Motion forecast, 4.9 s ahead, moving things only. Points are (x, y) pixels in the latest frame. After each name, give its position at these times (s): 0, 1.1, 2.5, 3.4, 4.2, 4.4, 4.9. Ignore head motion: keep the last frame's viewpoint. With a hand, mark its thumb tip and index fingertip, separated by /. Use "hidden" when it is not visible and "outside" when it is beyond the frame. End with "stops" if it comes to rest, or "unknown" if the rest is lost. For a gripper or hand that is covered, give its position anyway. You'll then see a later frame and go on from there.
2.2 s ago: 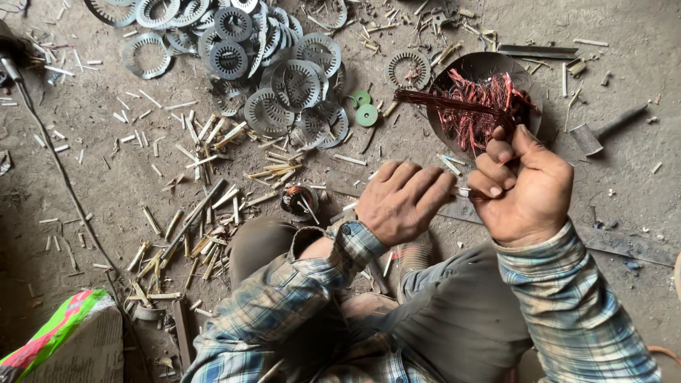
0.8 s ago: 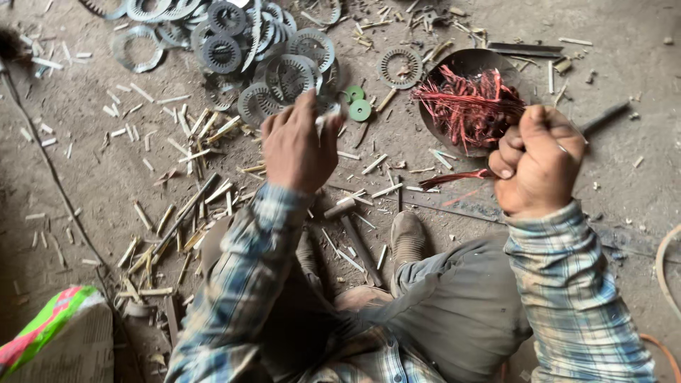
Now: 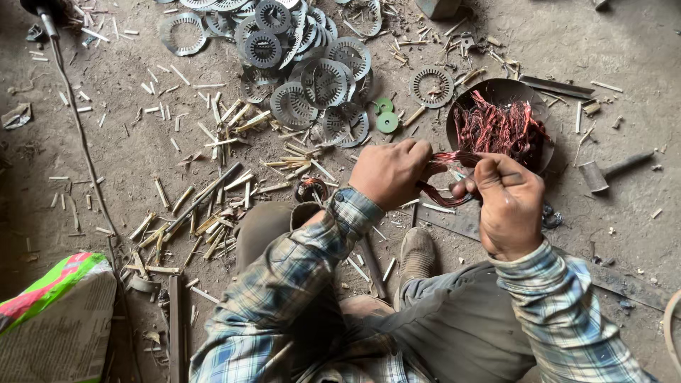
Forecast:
dark red copper wire bundle: (447, 162) (424, 295) (434, 264) (429, 261) (428, 267) (433, 259) (497, 147)
left hand: (433, 169)/(421, 155) (412, 303)/(408, 304) (433, 291)/(415, 297) (406, 272)/(391, 272) (419, 290)/(407, 296) (430, 280)/(418, 288) (423, 234)/(426, 187)
right hand: (484, 160)/(469, 164) (460, 285)/(439, 268) (466, 268)/(453, 240) (440, 272)/(429, 249) (455, 254)/(445, 243) (460, 240)/(450, 228) (523, 161)/(530, 149)

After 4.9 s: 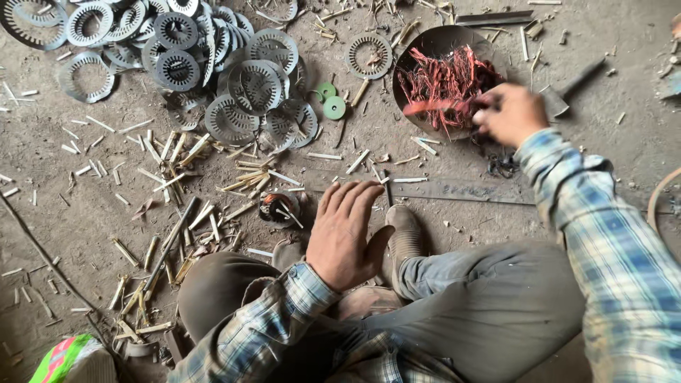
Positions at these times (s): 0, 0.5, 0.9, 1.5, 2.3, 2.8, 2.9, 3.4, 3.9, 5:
small motor rotor with shaft: (279, 209) (279, 209) (282, 210) (287, 211) (302, 225) hidden hidden hidden (289, 219) (286, 239)
long orange copper wire bundle: hidden hidden hidden hidden hidden hidden hidden hidden (287, 177) (361, 189)
left hand: (389, 230)/(378, 182) (369, 214)/(360, 176) (288, 143)/(269, 123) (286, 202)/(284, 195) (299, 215)/(292, 223) (328, 233)/(312, 230) (323, 233)/(310, 232) (304, 244)/(293, 251) (272, 184)/(268, 189) (334, 187)/(340, 172)
right hand: (476, 113)/(480, 98) (511, 99)/(521, 82) (432, 144)/(426, 114) (408, 249)/(389, 212) (372, 230)/(341, 185) (307, 252)/(307, 208) (305, 245)/(306, 211) (298, 236)/(279, 199) (289, 240)/(285, 195) (400, 185)/(388, 176)

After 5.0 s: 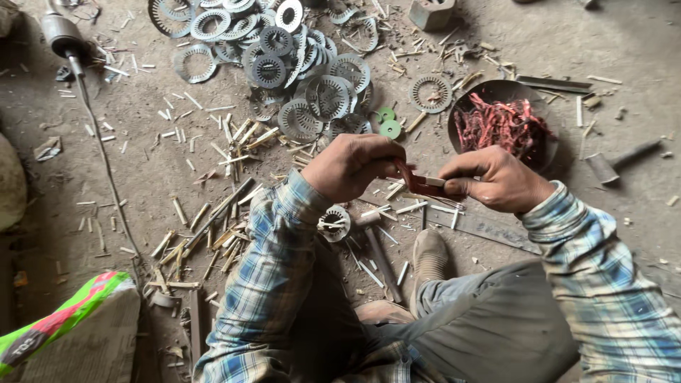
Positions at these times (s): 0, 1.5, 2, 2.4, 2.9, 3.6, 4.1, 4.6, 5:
long orange copper wire bundle: (415, 183) (331, 85) (397, 112) (439, 113) (465, 120) (462, 125) (450, 127) (451, 136) (448, 135)
white insulation strip: (434, 182) (492, 199) hidden hidden hidden hidden hidden hidden hidden
left hand: (397, 170)/(404, 160) (320, 86)/(330, 91) (387, 114)/(390, 118) (450, 167)/(438, 128) (452, 169)/(454, 147) (434, 157)/(418, 129) (449, 167)/(437, 139) (450, 179)/(432, 156) (434, 167)/(419, 150)
right hand: (449, 190)/(438, 182) (493, 207)/(502, 193) (420, 179)/(419, 159) (451, 132)/(437, 129) (481, 130)/(462, 124) (472, 138)/(454, 127) (460, 143)/(444, 131) (455, 159)/(445, 143) (453, 155)/(439, 144)

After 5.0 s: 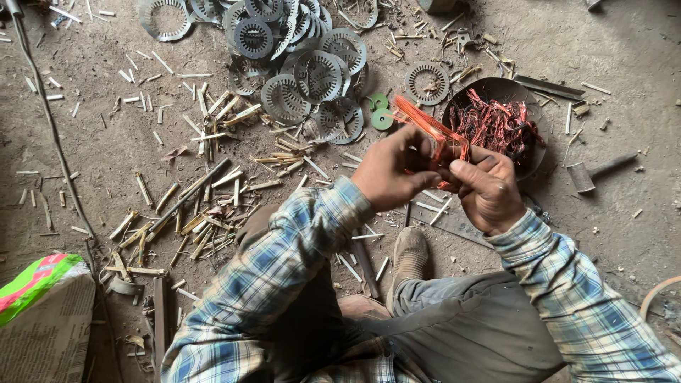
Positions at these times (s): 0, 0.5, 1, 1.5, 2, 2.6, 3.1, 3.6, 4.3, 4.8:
long orange copper wire bundle: (455, 143) (455, 139) (477, 135) (473, 143) (467, 164) (438, 148) (436, 119) (434, 129) (439, 132) (455, 153)
short orange copper wire bundle: hidden (425, 146) (364, 94) (365, 95) hidden hidden hidden hidden hidden hidden
left hand: (437, 176)/(422, 155) (424, 163)/(416, 137) (343, 102)/(339, 80) (351, 97)/(366, 88) (398, 110)/(404, 111) (435, 157)/(427, 155) (426, 132)/(420, 120) (436, 151)/(424, 140) (433, 133)/(419, 133) (397, 121)/(395, 114)
right hand: (458, 165)/(443, 150) (456, 161)/(446, 149) (468, 156)/(467, 148) (469, 166)/(465, 162) (473, 169)/(469, 154) (452, 157)/(446, 143) (422, 149)/(421, 142) (392, 189)/(419, 150) (419, 200)/(408, 156) (437, 188)/(439, 198)

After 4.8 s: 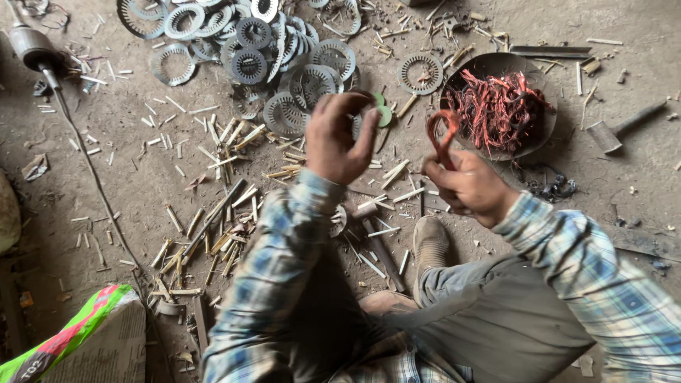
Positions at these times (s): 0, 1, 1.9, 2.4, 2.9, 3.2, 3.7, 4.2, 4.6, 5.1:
long orange copper wire bundle: (443, 133) (408, 237) (399, 180) (388, 242) (422, 209) (425, 187) (414, 141) (493, 133) (494, 104) (494, 104)
short orange copper wire bundle: hidden hidden hidden hidden hidden hidden hidden (409, 157) (415, 168) (423, 131)
left hand: (373, 112)/(371, 106) (400, 233)/(421, 211) (401, 191)/(397, 199) (389, 251)/(400, 218) (410, 204)/(389, 213) (406, 164)/(406, 198) (402, 152)/(400, 152) (405, 169)/(407, 143) (404, 172)/(407, 142) (412, 136)/(413, 114)
right hand: (431, 170)/(436, 179) (425, 306)/(426, 319) (417, 151)/(421, 153) (414, 282)/(419, 287) (430, 200)/(430, 197) (434, 151)/(448, 141) (432, 143)/(434, 131) (510, 142)/(504, 133) (511, 120)/(521, 94) (433, 160)/(420, 121)

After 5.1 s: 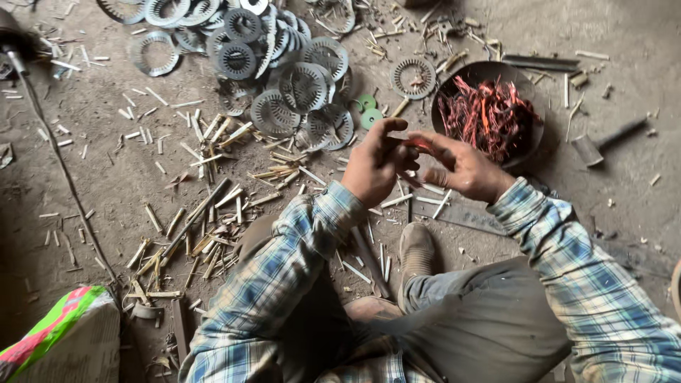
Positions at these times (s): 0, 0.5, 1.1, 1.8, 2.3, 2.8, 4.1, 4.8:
short orange copper wire bundle: (415, 144) (417, 139) (410, 197) (418, 196) (397, 200) (409, 134) (399, 159) (460, 141)
left hand: (404, 149)/(406, 126) (397, 134)/(401, 123) (396, 210)/(405, 190) (408, 226)/(420, 178) (396, 190)/(396, 207) (404, 120)/(398, 135) (389, 139)/(396, 167) (393, 166)/(379, 142)
right hand: (425, 175)/(413, 133) (403, 181)/(396, 172) (397, 233)/(398, 230) (404, 204)/(396, 207) (391, 183)/(410, 186) (403, 107)/(416, 117) (406, 138)/(411, 141) (474, 146)/(475, 142)

